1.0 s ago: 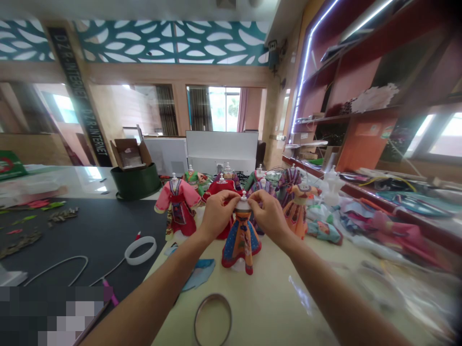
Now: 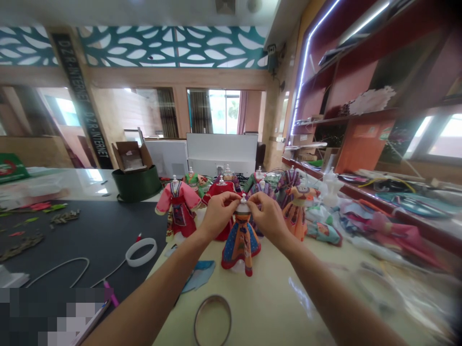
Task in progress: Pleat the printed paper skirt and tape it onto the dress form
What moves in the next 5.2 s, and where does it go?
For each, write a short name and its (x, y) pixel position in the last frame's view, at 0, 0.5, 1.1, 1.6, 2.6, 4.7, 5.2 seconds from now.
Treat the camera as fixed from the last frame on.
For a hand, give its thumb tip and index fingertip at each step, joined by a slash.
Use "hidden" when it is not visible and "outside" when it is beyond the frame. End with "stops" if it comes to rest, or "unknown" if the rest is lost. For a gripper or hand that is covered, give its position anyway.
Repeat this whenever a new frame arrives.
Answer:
right hand: (251, 202)/(249, 206) (250, 202)/(247, 204) (251, 202)/(246, 203) (253, 205)/(247, 204) (252, 206)/(246, 200) outside outside

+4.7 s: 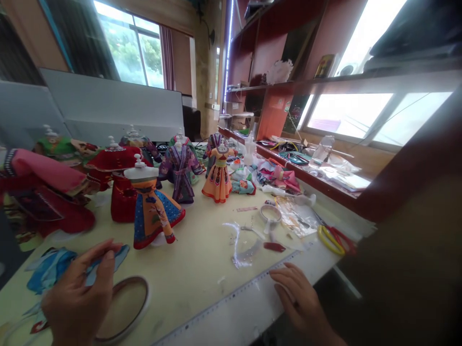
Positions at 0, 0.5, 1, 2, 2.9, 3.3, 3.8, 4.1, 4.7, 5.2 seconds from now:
thin roll of double-sided tape: (121, 309) (121, 309) (121, 309) (121, 309) (121, 309) (121, 309) (121, 309) (121, 309) (121, 309) (131, 294)
right hand: (282, 286)/(271, 281) (279, 245)/(274, 245) (253, 221)/(259, 224) (247, 221)/(246, 225) (157, 260)/(160, 254) (157, 259)/(157, 257) (156, 263)/(157, 266) (158, 261)/(158, 263) (163, 255)/(167, 258) (163, 256)/(164, 260)

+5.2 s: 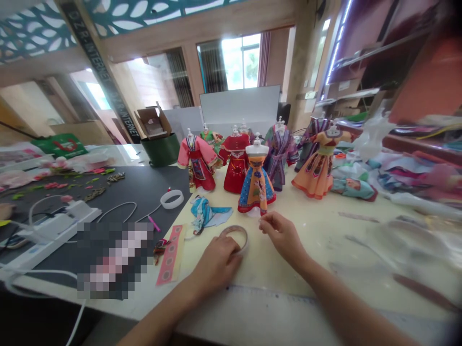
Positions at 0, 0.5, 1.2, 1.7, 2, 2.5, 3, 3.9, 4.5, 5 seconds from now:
thin roll of double-sided tape: (234, 240) (251, 222) (248, 223) (245, 224) (246, 223) (244, 225) (240, 223) (225, 223) stops
small piece of tape: hidden hidden hidden hidden hidden hidden hidden (266, 217) (248, 223) (246, 224)
left hand: (238, 255)/(240, 261) (257, 228)/(259, 230) (252, 229)/(252, 233) (252, 231)/(253, 234) (252, 233)/(253, 235) (252, 234)/(252, 236) (249, 232)/(249, 236) (237, 228)/(238, 233) (243, 226)/(246, 225) (242, 226)/(246, 227)
right hand: (263, 221)/(262, 225) (265, 224)/(266, 210) (264, 227)/(264, 215) (261, 228)/(261, 215) (261, 229)/(261, 216) (261, 231)/(258, 220) (257, 230)/(262, 217) (266, 216)/(275, 210) (259, 228)/(263, 216) (257, 235)/(260, 219)

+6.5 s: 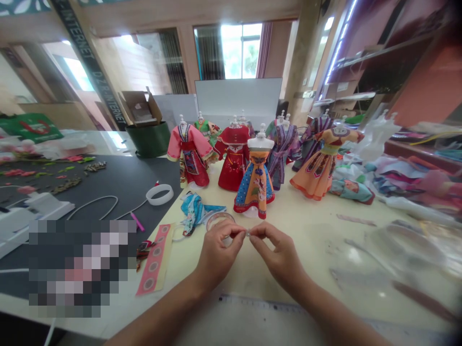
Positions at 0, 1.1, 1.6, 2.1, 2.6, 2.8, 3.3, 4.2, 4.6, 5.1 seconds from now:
left hand: (244, 231)/(248, 236) (246, 235)/(250, 239) (247, 235)/(249, 241) (247, 237)/(250, 245) (248, 241)/(250, 247) (247, 240)/(250, 246) (250, 239)/(251, 245) (250, 241)/(253, 236) (246, 237)/(252, 236) (252, 237)/(254, 250)
right hand: (252, 236)/(250, 239) (253, 236)/(253, 242) (254, 236)/(256, 243) (256, 236)/(256, 246) (256, 236)/(257, 248) (256, 238)/(257, 245) stops

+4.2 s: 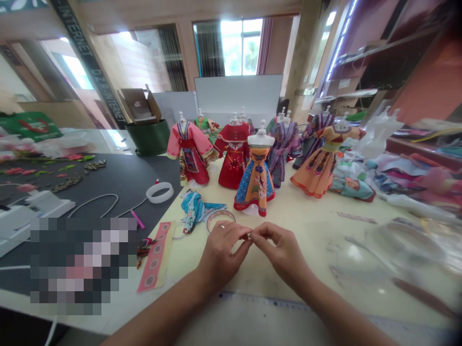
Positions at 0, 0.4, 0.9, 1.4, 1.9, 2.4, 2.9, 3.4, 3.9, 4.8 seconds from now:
small piece of tape: (250, 235) (251, 233) (250, 233) (250, 234) (252, 232) (251, 240) (250, 245) stops
left hand: (250, 238)/(253, 233) (246, 234)/(252, 233) (252, 235)/(254, 247) (250, 232)/(252, 233) (250, 231)/(254, 231) (250, 236)/(255, 240) (249, 239)/(251, 247) (251, 237)/(252, 244) (252, 241)/(251, 249) (255, 239)/(252, 244)
right hand: (252, 234)/(252, 242) (255, 231)/(255, 243) (255, 234)/(255, 242) (254, 235)/(253, 244) (256, 234)/(256, 241) (259, 237)/(258, 246) (257, 237)/(255, 249) (257, 237)/(257, 249) (256, 240)/(258, 251) (257, 241)/(258, 253)

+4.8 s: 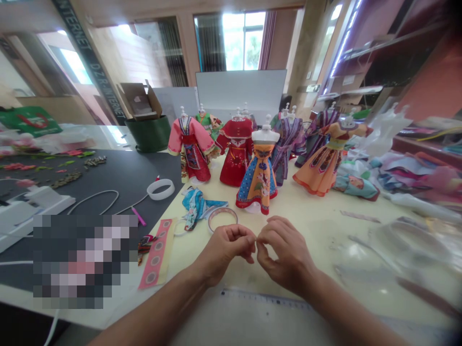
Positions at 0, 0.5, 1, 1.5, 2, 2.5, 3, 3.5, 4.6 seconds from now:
right hand: (261, 239)/(262, 251) (263, 239)/(262, 251) (264, 235)/(257, 233) (260, 236)/(255, 238) (260, 237)/(256, 245) (260, 238)/(263, 247) (260, 239)/(256, 239) (259, 236)/(260, 246) (258, 231)/(261, 243)

